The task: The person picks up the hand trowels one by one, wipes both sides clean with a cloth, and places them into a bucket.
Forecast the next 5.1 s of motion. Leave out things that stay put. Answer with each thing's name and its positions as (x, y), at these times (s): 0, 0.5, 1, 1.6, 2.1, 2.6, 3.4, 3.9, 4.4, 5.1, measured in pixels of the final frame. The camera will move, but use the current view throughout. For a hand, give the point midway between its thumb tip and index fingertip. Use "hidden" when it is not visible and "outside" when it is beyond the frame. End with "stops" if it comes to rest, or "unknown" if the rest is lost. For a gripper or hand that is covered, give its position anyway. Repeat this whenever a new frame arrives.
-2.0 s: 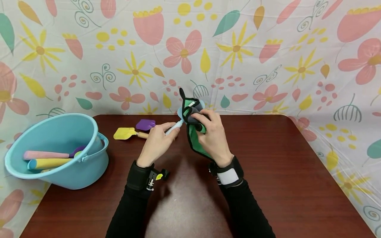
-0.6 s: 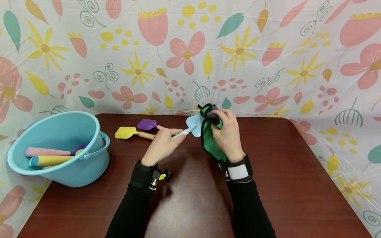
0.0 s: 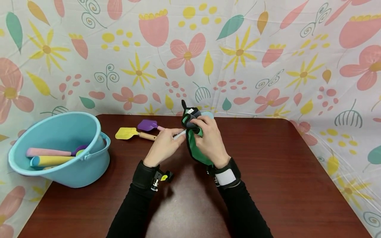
light blue trowel: (184, 132) (189, 133) (189, 130) (188, 128) (198, 139) (193, 142) (184, 143) (193, 139) (198, 142) (190, 145)
green and gray cloth: (195, 135) (199, 136) (213, 132) (212, 141) (201, 151) (206, 153) (218, 155) (205, 161) (204, 156) (212, 150)
left hand: (193, 132) (193, 133) (192, 133) (191, 132) (199, 143) (193, 147) (185, 148) (194, 145) (198, 149) (190, 151)
right hand: (199, 127) (204, 127) (221, 120) (229, 114) (218, 121) (222, 130) (232, 130) (218, 136) (221, 132) (229, 127)

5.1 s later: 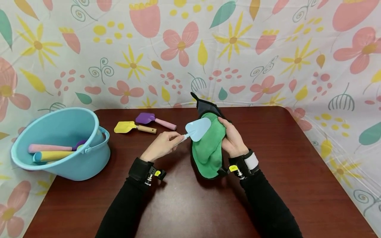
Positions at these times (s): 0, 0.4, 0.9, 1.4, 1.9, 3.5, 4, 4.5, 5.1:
light blue trowel: (187, 136) (188, 130) (194, 133) (190, 137) (185, 137) (60, 123) (60, 141) (66, 144) (78, 143)
green and gray cloth: (209, 140) (205, 146) (200, 148) (208, 143) (214, 141) hidden hidden hidden (273, 164)
left hand: (188, 141) (190, 136) (195, 139) (191, 142) (185, 143) (57, 127) (54, 143) (66, 148) (85, 136)
right hand: (225, 117) (218, 122) (216, 125) (223, 119) (230, 116) unknown

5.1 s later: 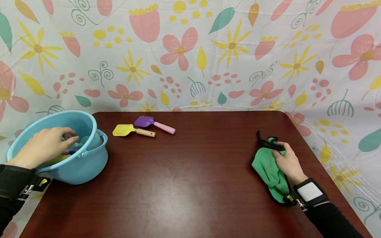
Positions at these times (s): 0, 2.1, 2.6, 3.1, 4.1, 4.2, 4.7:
green and gray cloth: (271, 169) (269, 159) (259, 156) (248, 154) (231, 151) (230, 150) (218, 144)
purple trowel with pink handle: (154, 123) hidden (154, 123) (151, 121) (123, 115) (121, 114) (148, 118)
right hand: (281, 145) (280, 130) (268, 126) (253, 125) (235, 124) (235, 124) (222, 117)

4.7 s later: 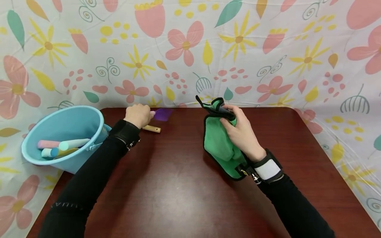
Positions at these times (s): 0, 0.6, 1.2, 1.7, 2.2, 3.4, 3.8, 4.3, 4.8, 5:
green and gray cloth: (223, 140) (209, 132) (197, 123) (191, 117) (190, 115) (220, 126) (207, 134) (208, 132) (218, 128) (220, 128)
purple trowel with pink handle: (154, 114) (178, 118) (183, 119) (182, 118) (182, 118) (183, 114) (186, 112) (195, 116) stops
left hand: (156, 115) (177, 125) (186, 126) (184, 125) (182, 126) (186, 122) (189, 119) (197, 121) (195, 125) (194, 125)
right hand: (227, 113) (214, 104) (203, 103) (195, 115) (198, 118) (229, 104) (212, 114) (215, 109) (230, 105) (232, 104)

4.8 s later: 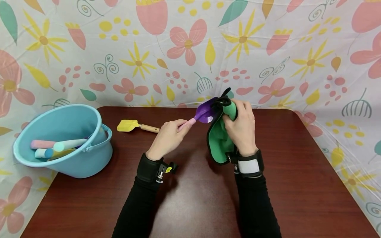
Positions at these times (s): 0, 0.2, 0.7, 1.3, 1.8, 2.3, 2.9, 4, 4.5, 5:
green and gray cloth: (221, 130) (222, 130) (209, 134) (212, 134) (227, 128) (226, 124) (210, 130) (231, 120) (219, 129) (214, 129)
purple trowel with pink handle: (195, 119) (194, 118) (194, 118) (198, 119) (197, 120) (199, 117) (203, 121) (195, 119) (195, 115) (196, 115)
right hand: (233, 106) (236, 106) (217, 112) (219, 111) (241, 104) (241, 103) (230, 104) (248, 102) (232, 110) (228, 108)

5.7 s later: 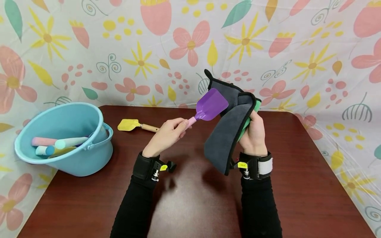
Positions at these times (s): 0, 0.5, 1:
green and gray cloth: (232, 123) (224, 131) (213, 133)
purple trowel with pink handle: (196, 118) (191, 110) (196, 113)
left hand: (195, 126) (191, 119) (196, 122)
right hand: (251, 106) (239, 111) (228, 113)

